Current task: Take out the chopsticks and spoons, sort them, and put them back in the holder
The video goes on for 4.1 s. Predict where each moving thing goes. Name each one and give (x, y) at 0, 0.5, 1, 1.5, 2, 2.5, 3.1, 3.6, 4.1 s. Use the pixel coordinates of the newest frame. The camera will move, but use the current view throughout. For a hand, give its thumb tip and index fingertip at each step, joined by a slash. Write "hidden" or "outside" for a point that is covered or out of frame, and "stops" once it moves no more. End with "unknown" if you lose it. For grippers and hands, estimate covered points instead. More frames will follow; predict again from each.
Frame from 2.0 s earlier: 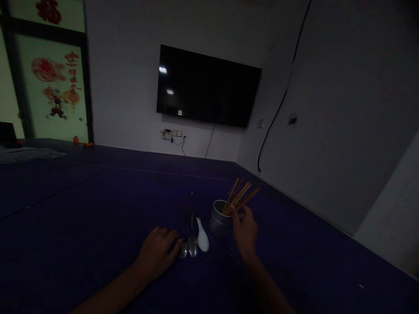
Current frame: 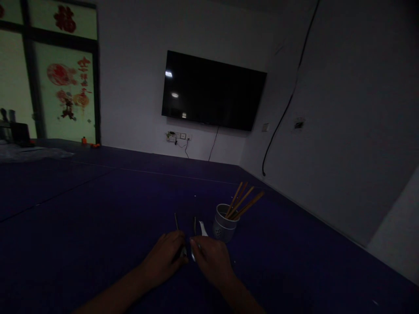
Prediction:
metal spoon: (179, 235) (182, 228) (204, 229) (212, 229) (226, 232) (255, 216) (244, 212) stops
left hand: (184, 259)/(187, 250) (187, 266)/(187, 259) (194, 272)/(202, 275) (195, 268)/(195, 273) (194, 265)/(203, 260) (186, 254)/(198, 250) (185, 254)/(196, 254) (186, 258)/(198, 256) (189, 269)/(206, 257)
right hand: (193, 241)/(189, 251) (196, 236)/(191, 233) (198, 239)/(193, 236) (204, 236)/(201, 244) (218, 236)/(212, 240) (249, 214)/(242, 216) (236, 213)/(232, 222) (237, 214)/(251, 207) (241, 213)/(262, 209)

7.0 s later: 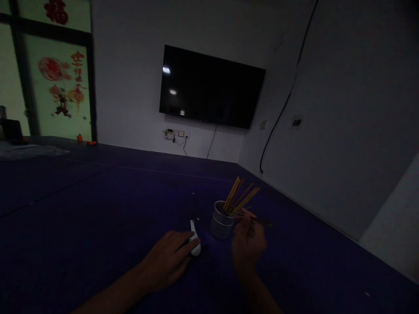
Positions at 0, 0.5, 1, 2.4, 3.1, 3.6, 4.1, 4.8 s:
metal spoon: (250, 220) (240, 212) hidden hidden hidden hidden hidden hidden
white ceramic soup spoon: (194, 239) (194, 239) (194, 239) (182, 238) (206, 227) (236, 209) (230, 213) (228, 213)
left hand: (184, 259)/(201, 244) (183, 260)/(199, 247) (185, 260)/(197, 254) (184, 247)/(188, 243) (181, 242)/(188, 225) (181, 244)/(190, 227) (181, 246)/(191, 231) (181, 246)/(191, 233)
right hand: (245, 217)/(238, 213) (236, 210)/(233, 220) (235, 211)/(246, 204) (187, 256)/(183, 246) (208, 235)/(204, 233) (239, 211)/(232, 212) (230, 211)/(229, 220) (229, 212)/(235, 206)

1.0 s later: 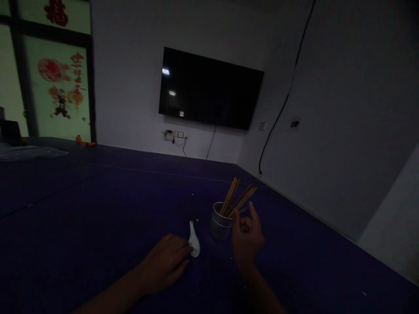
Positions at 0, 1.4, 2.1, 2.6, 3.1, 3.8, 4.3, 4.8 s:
white ceramic soup spoon: (194, 241) (181, 239) (206, 228) (235, 210) (229, 214) (227, 214) (231, 217) (230, 216)
left hand: (184, 261)/(196, 255) (183, 249)/(187, 244) (180, 243)/(187, 227) (181, 246)/(190, 228) (181, 247)/(191, 232) (181, 247)/(190, 234) (174, 254)/(180, 261) (170, 259)/(172, 268)
right hand: (234, 212)/(245, 205) (186, 257)/(182, 247) (207, 236)/(203, 234) (238, 212)/(231, 213) (229, 212)/(228, 221) (228, 213)/(234, 207) (217, 220)/(217, 218) (214, 220)/(228, 208)

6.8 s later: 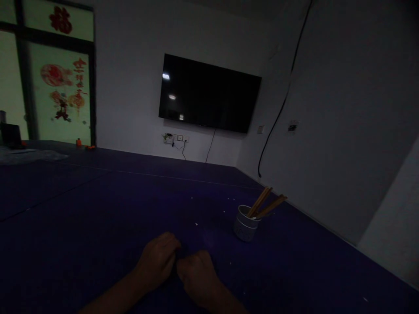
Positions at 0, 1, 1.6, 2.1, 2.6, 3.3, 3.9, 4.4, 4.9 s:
bunch of wooden chopsticks: (264, 204) (264, 204) (198, 201) (156, 184) (142, 182) (144, 181) (143, 179) (141, 181) (139, 180)
gray cylindrical utensil holder: (246, 223) (246, 223) (182, 232) (145, 210) (136, 207) stops
metal spoon: hidden hidden (207, 214) (162, 192) (150, 188) stops
white ceramic soup spoon: (254, 219) hidden (198, 224) (155, 203) (145, 197) stops
left hand: (172, 250)/(181, 253) (179, 249)/(183, 252) (185, 253)/(174, 215) (157, 214)/(141, 200) (149, 210)/(131, 199) (139, 197)/(121, 189) (147, 181)/(128, 174) (148, 188)/(142, 185) (143, 187)/(141, 187)
right hand: (181, 272)/(182, 279) (241, 223)/(238, 211) (194, 237)/(184, 229) (196, 248)/(181, 250) (195, 257)/(184, 260) (192, 258)/(179, 264) (190, 258)/(178, 261) stops

